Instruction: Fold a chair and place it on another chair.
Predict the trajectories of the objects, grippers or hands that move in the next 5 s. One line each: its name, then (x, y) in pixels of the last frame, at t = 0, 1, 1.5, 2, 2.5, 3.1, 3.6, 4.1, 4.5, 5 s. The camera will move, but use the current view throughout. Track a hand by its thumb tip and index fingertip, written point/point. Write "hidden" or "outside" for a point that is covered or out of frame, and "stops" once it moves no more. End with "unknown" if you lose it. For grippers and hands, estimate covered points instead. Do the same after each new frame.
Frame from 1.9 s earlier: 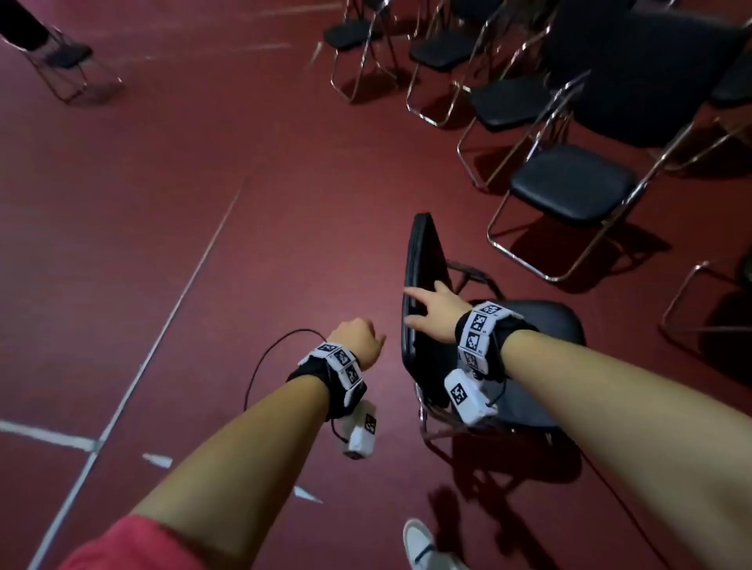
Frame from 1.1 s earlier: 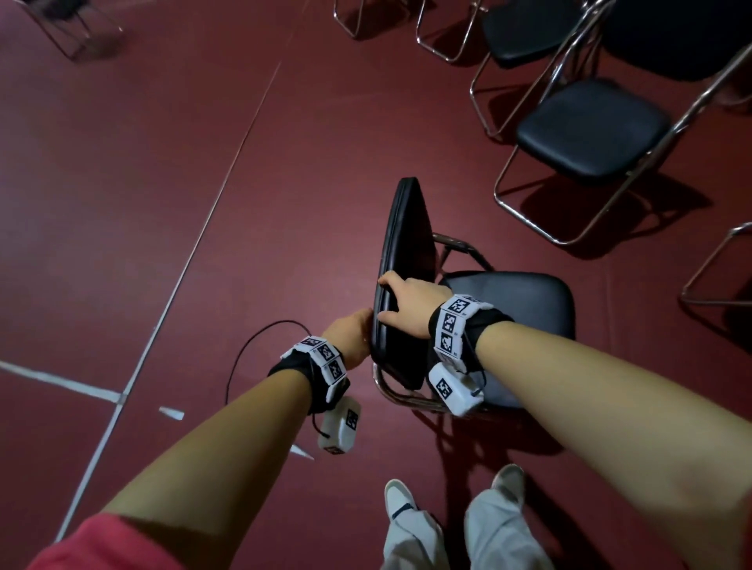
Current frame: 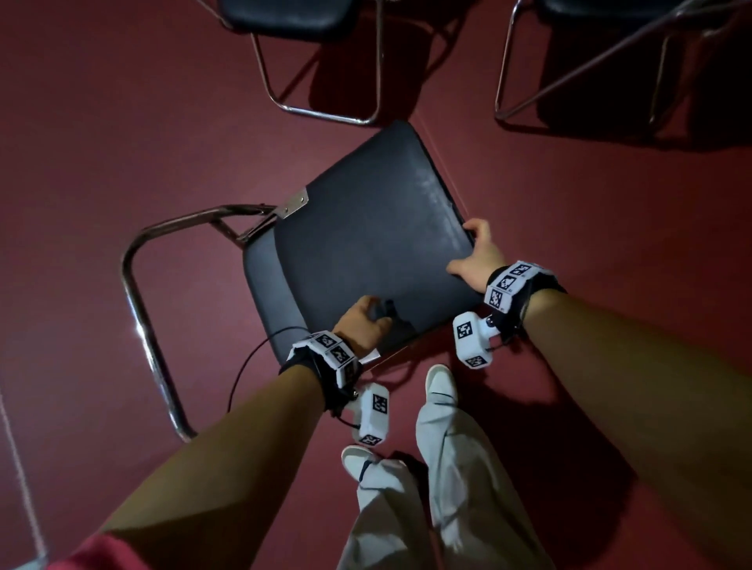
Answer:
black padded folding chair with chrome frame: (335, 253) (336, 299) (301, 343) (319, 328) (331, 316) (340, 308) (323, 296) (323, 262) (342, 257) (335, 242)
left hand: (389, 321)/(379, 302) (356, 367)/(350, 350) (209, 463)/(178, 436) (221, 433)/(218, 426) (229, 426)/(230, 418) (227, 424)/(229, 428) (207, 400)/(204, 399) (195, 350)/(192, 343) (215, 312)/(209, 313) (191, 255)/(184, 256)
right hand: (451, 269)/(464, 230) (424, 325)/(443, 292) (336, 407)/(346, 382) (397, 341)/(409, 357) (395, 318)/(392, 339) (403, 318)/(405, 331) (393, 290)/(403, 319) (384, 263)/(429, 271) (403, 256)/(438, 262) (388, 266)/(412, 258)

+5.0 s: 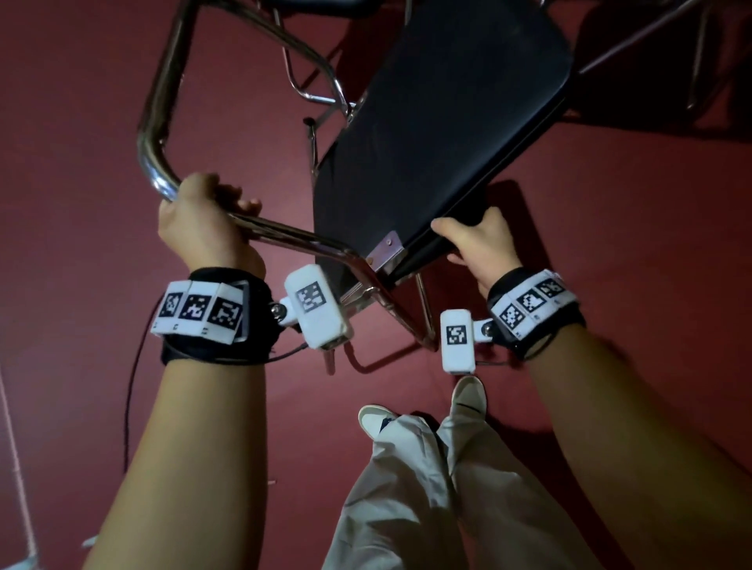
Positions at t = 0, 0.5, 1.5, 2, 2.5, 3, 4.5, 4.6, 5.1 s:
black padded folding chair with chrome frame: (382, 176) (320, 163) (53, 248) (14, 259) outside (19, 160) (255, 307) (270, 317) (321, 320)
left hand: (218, 185)/(211, 186) (152, 148)/(163, 136) outside outside outside outside (253, 422)/(273, 421) (273, 435)/(285, 431) (345, 447)/(355, 445)
right hand: (433, 219)/(457, 215) (345, 203)/(378, 169) (133, 303)/(124, 231) (129, 276)/(93, 220) (114, 253)/(49, 215) (121, 120)/(51, 113) (306, 317)/(250, 322) (317, 331)/(265, 337) (353, 369)/(318, 376)

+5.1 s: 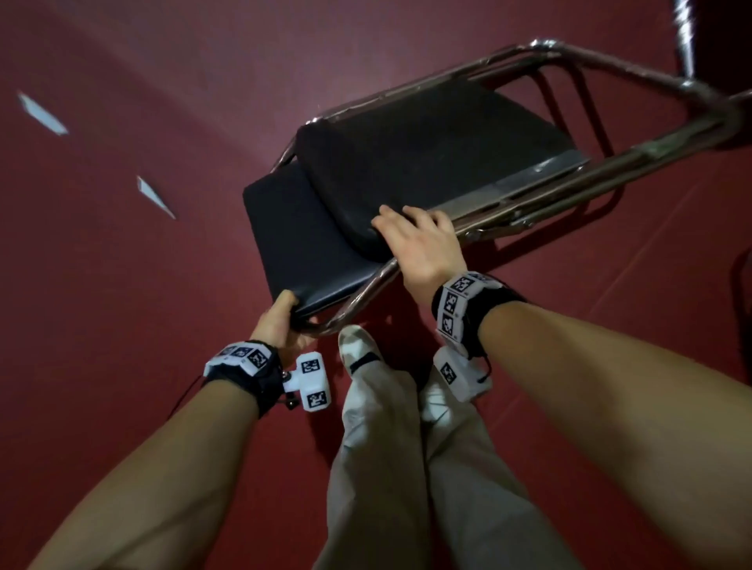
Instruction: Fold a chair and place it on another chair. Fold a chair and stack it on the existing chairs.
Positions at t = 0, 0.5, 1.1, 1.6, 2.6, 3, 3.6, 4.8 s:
black padded folding chair with chrome frame: (447, 170) (438, 212) (431, 251) (408, 274) (413, 271) outside stops
left hand: (305, 299)/(310, 305) (325, 325)/(332, 328) (342, 331)/(336, 338) (346, 333)/(343, 337) (347, 332)/(349, 326) (345, 315)/(337, 271) unknown
right hand: (415, 258)/(375, 214) (406, 288)/(387, 279) (418, 326)/(415, 326) (411, 329)/(409, 327) (398, 346)/(401, 322) (445, 334)/(468, 275) unknown

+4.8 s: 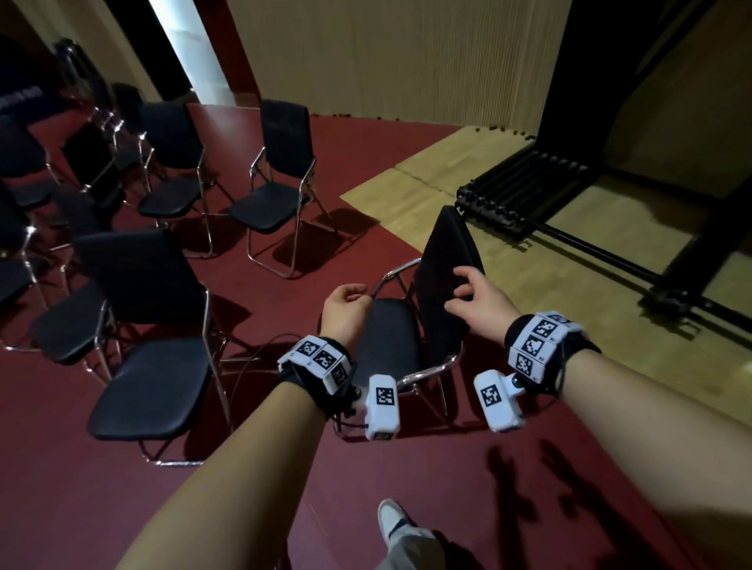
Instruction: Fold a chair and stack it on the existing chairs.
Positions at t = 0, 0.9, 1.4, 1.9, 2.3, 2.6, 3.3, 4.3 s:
black padded folding chair with chrome frame: (411, 323) (411, 323) (411, 323) (402, 332) (382, 327) (379, 329) (375, 345) (383, 365)
left hand: (365, 300)/(366, 288) (445, 215)/(454, 212) (445, 240)/(451, 237) (435, 245)/(434, 240) (392, 253)/(381, 260) (347, 285)/(334, 279) (297, 334)/(277, 335) (288, 377)/(278, 372)
right hand: (444, 303)/(453, 270) (486, 221)/(488, 214) (468, 244)/(466, 248) (454, 244)/(452, 250) (394, 252)/(391, 242) (353, 274)/(354, 265) (338, 347)/(342, 336) (321, 378)/(329, 364)

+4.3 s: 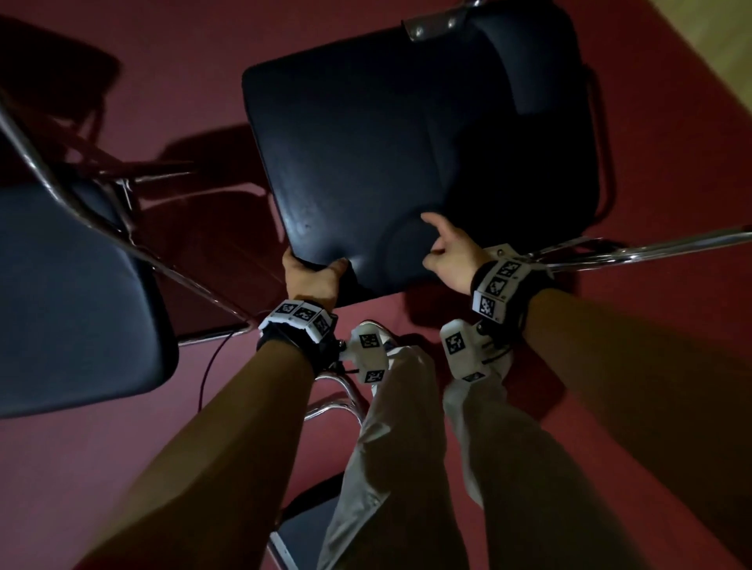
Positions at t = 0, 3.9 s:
black padded folding chair with chrome frame: (435, 153) outside
left hand: (344, 263)/(307, 248) outside/(719, 97)
right hand: (423, 260)/(420, 217) outside

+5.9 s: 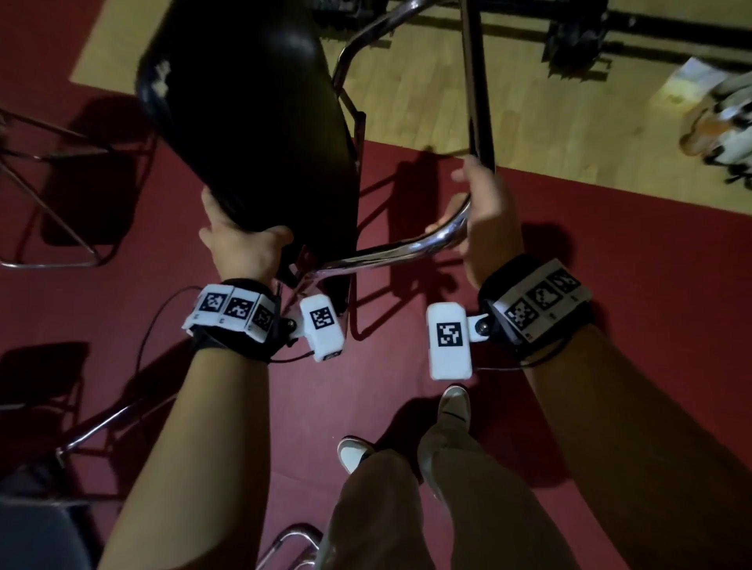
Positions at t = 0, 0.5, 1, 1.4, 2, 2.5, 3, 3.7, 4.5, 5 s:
black padded folding chair with chrome frame: (300, 153) (299, 171) (304, 175) (349, 172) (418, 211) (413, 333) (539, 392) (526, 410) (502, 455) (492, 444)
left hand: (289, 230)/(218, 184) (284, 250)/(213, 192) (301, 230)/(215, 197) (265, 206)/(256, 192) (364, 279)/(331, 240) (364, 436)/(334, 424) (476, 462)/(490, 462) (530, 518)/(518, 515) (478, 510)/(469, 506) (473, 501)/(467, 502)
right hand: (461, 150)/(442, 167) (382, 174)/(394, 197) (373, 144)/(363, 151) (435, 102)/(392, 130) (480, 180)/(440, 182) (441, 360)/(440, 321) (570, 450)/(549, 467) (572, 488)/(569, 506) (506, 488)/(506, 497) (503, 484)/(510, 494)

